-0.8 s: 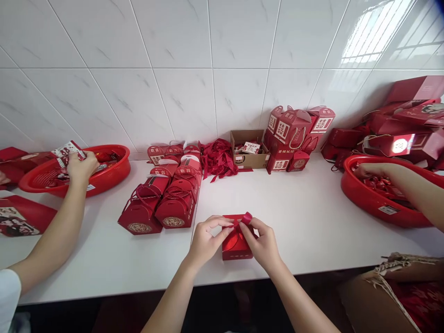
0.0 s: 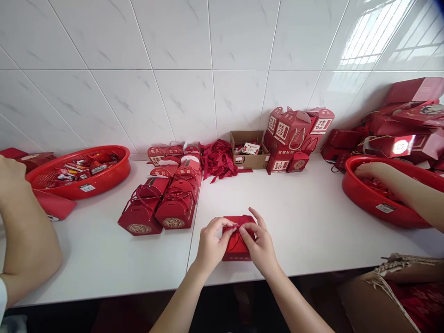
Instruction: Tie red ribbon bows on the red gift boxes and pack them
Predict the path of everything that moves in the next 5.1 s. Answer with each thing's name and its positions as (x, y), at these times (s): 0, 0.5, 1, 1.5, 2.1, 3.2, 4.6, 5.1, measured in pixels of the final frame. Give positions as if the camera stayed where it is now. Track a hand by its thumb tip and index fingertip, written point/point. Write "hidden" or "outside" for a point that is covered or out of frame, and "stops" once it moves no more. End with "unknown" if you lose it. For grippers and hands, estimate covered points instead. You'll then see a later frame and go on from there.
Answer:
small red gift box with gold lettering: (237, 240) (238, 244) (236, 246) stops
red satin ribbon: (238, 226) (238, 224) (235, 239) (232, 246) (232, 246) (234, 247) (237, 244) (239, 244)
left hand: (231, 227)/(233, 229) (236, 231)/(236, 228) (231, 232)/(236, 232) (231, 234)/(235, 235) (224, 224)/(226, 226) (238, 231)/(227, 235) (240, 236)/(221, 239) (240, 238)/(231, 242)
right hand: (241, 227)/(238, 233) (241, 228)/(235, 238) (251, 234)/(245, 232) (238, 229)/(231, 215) (238, 247)/(225, 244) (240, 246)/(228, 253) (244, 231)/(250, 238) (243, 234)/(256, 234)

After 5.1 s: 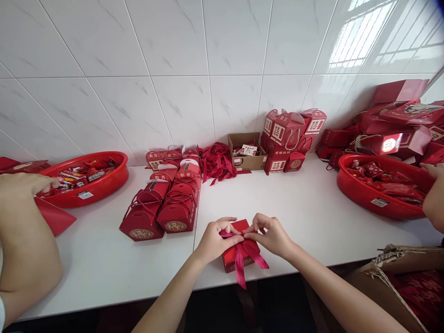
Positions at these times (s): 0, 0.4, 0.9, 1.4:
left hand: (243, 238)/(234, 241) (244, 238)/(233, 241) (243, 239)/(225, 239) (244, 240)/(231, 241)

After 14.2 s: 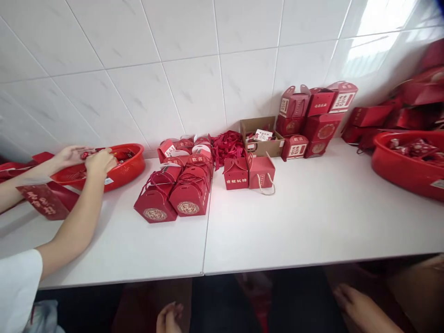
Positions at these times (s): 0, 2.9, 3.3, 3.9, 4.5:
red gift box with cream rope handle: (262, 172) (262, 172) (262, 172) (259, 182) (260, 182)
long red satin ribbon: hidden (285, 194) (288, 186) (295, 166) (293, 170)
right hand: (321, 287)/(324, 287) (294, 150)/(295, 151) unknown

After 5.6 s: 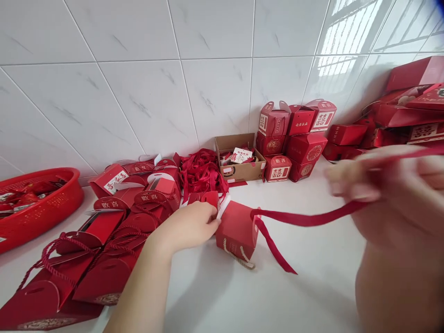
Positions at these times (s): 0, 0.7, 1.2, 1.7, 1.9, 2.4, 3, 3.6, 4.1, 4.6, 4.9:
red gift box with cream rope handle: (237, 230) (243, 234) (243, 236) (244, 235) (246, 236) (246, 248) (242, 285) (244, 285) (244, 285) (244, 285) (244, 310)
long red satin ribbon: (298, 219) (268, 234) (268, 235) (257, 224) (232, 210) (251, 234) (264, 271) (255, 257) (242, 252) (242, 286) (240, 327)
left hand: (222, 221)/(209, 232) (222, 223)/(220, 226) (228, 225)/(221, 230) (206, 196)/(201, 206) (152, 172)/(145, 169) (230, 226)/(233, 226) (221, 282)/(212, 287) (198, 297)/(206, 299) (181, 262)/(187, 247) (122, 259)/(153, 245) (180, 231)/(194, 211)
right hand: (340, 161)/(322, 172) (243, 209)/(252, 220) (238, 210)/(251, 223) (239, 202)/(242, 213) (265, 197)/(264, 198) (259, 234)/(247, 225) (266, 271)/(272, 269) (289, 275)/(293, 284) (300, 243)/(287, 233) (319, 231)/(307, 221) (283, 213)/(262, 208)

